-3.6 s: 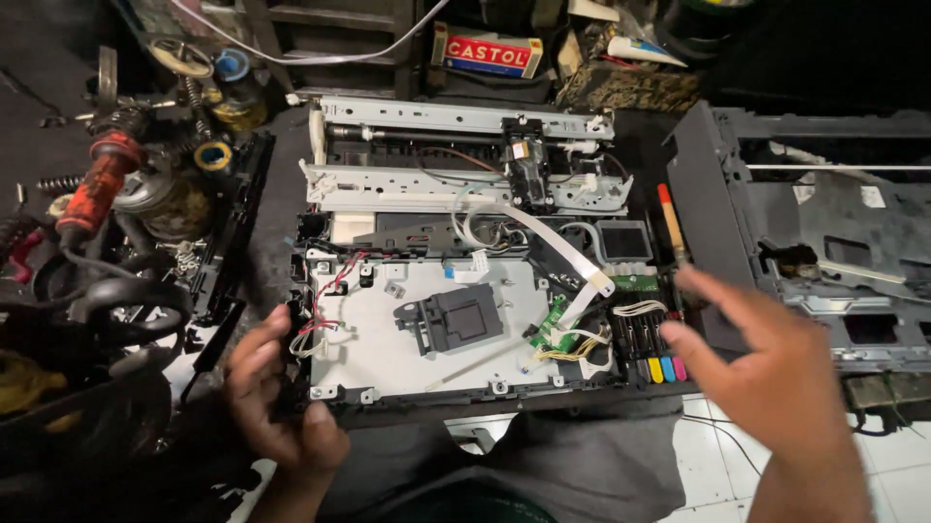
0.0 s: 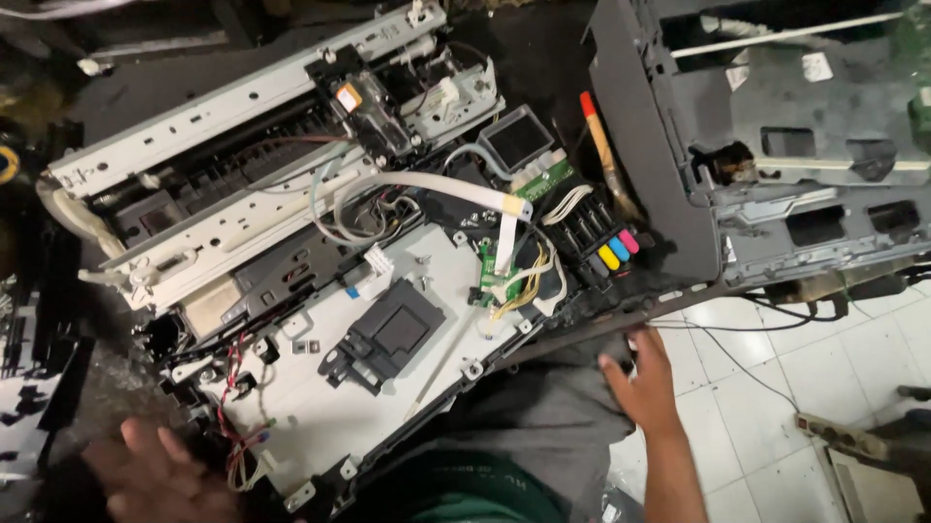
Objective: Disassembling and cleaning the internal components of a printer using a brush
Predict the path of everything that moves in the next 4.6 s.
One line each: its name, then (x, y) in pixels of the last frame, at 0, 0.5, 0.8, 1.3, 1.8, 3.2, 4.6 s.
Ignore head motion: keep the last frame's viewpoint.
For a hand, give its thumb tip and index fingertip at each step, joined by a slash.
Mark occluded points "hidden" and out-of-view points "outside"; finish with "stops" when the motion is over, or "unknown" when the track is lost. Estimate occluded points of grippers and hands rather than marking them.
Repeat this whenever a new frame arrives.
wooden paintbrush with red tip: (604, 153) (604, 153) (604, 153) (606, 147) (588, 122) (552, 184) (433, 186)
small green circuit board with ribbon cable: (495, 273) (495, 273) (495, 273) (495, 273) (495, 273) (485, 214) (396, 260)
left hand: (192, 456)/(141, 428) (167, 425)/(137, 422) (109, 486)/(123, 431) (457, 490)/(482, 386) (455, 236)/(478, 189) (435, 201)/(457, 187) (387, 347)/(380, 228)
right hand: (604, 358)/(617, 346) (603, 353)/(620, 347) (642, 374)/(646, 367) (631, 173)/(618, 167) (608, 174)/(607, 158) (538, 247)/(528, 223) (386, 299)/(385, 303)

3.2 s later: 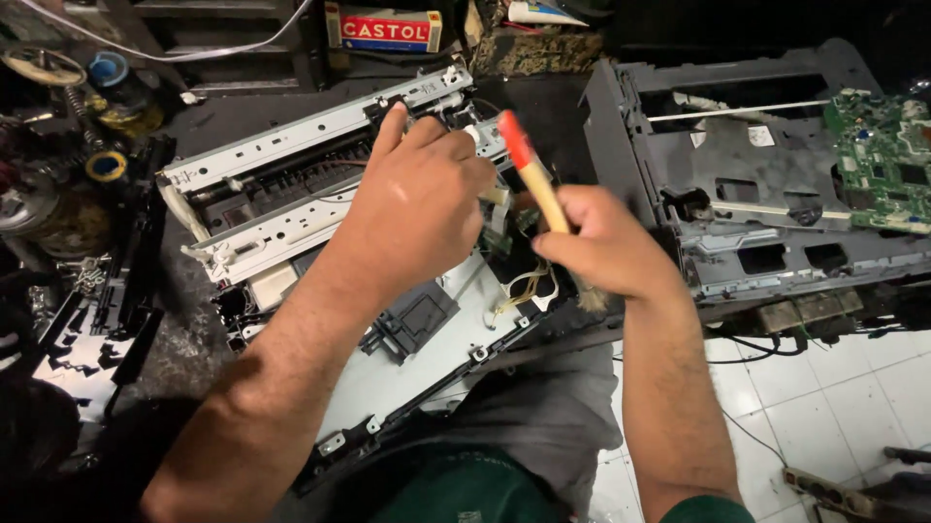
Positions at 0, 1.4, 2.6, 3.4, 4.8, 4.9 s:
wooden paintbrush with red tip: (550, 206) (465, 189) (565, 328) (523, 325) (540, 322) (550, 325)
small green circuit board with ribbon cable: (496, 221) (427, 240) (388, 268) (376, 258) stops
left hand: (462, 200)/(478, 193) (441, 261)/(429, 205) (344, 230)/(432, 228) (324, 216)/(417, 223) (325, 208)/(408, 212) (317, 209)/(403, 211)
right hand: (536, 245)/(530, 227) (431, 252)/(429, 255) (431, 287)/(450, 254) (398, 296)/(400, 279) (426, 280)/(425, 274) (422, 293)/(423, 294)

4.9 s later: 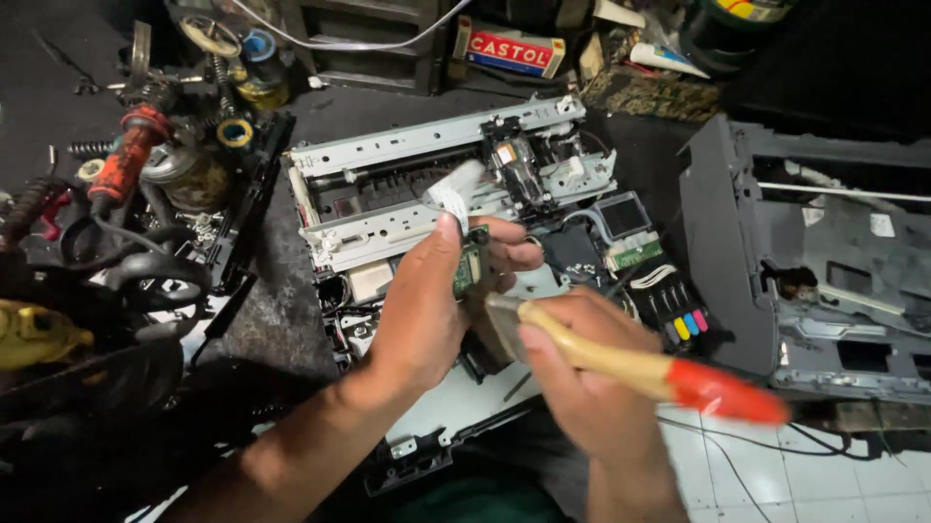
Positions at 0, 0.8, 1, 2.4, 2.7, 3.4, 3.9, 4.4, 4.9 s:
wooden paintbrush with red tip: (618, 363) (604, 343) (605, 354) (700, 365) (592, 365) (592, 367) (613, 378) (617, 358) (601, 395)
small green circuit board with ribbon cable: (471, 263) (475, 255) (471, 266) (435, 291) (433, 292) (429, 303) (439, 304) stops
left hand: (443, 212)/(519, 229) (453, 212)/(522, 232) (440, 211)/(532, 238) (423, 221)/(453, 257) (440, 241)/(485, 245) (449, 230)/(526, 246) (461, 231)/(554, 240) (466, 227)/(564, 238) (457, 231)/(559, 232)
right hand: (533, 316)/(526, 315) (516, 303)/(514, 317) (521, 300)/(520, 303) (661, 353)/(613, 290) (538, 346)/(552, 276) (528, 336)/(527, 283) (539, 337)/(542, 283) (563, 344)/(572, 291) (535, 355)/(552, 350)

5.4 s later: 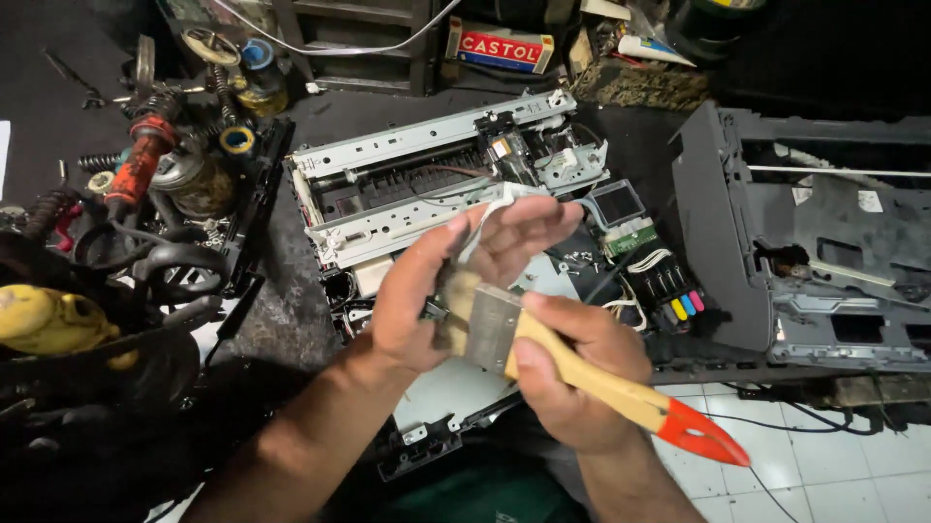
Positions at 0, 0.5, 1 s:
wooden paintbrush with red tip: (582, 373) (616, 364) (626, 329)
small green circuit board with ribbon cable: (441, 291) (470, 296) (467, 297)
left hand: (459, 222)/(559, 205) (482, 225)/(578, 208) (473, 224)/(566, 200)
right hand: (532, 338)/(544, 313) (573, 328)/(591, 284) (579, 308)/(584, 333)

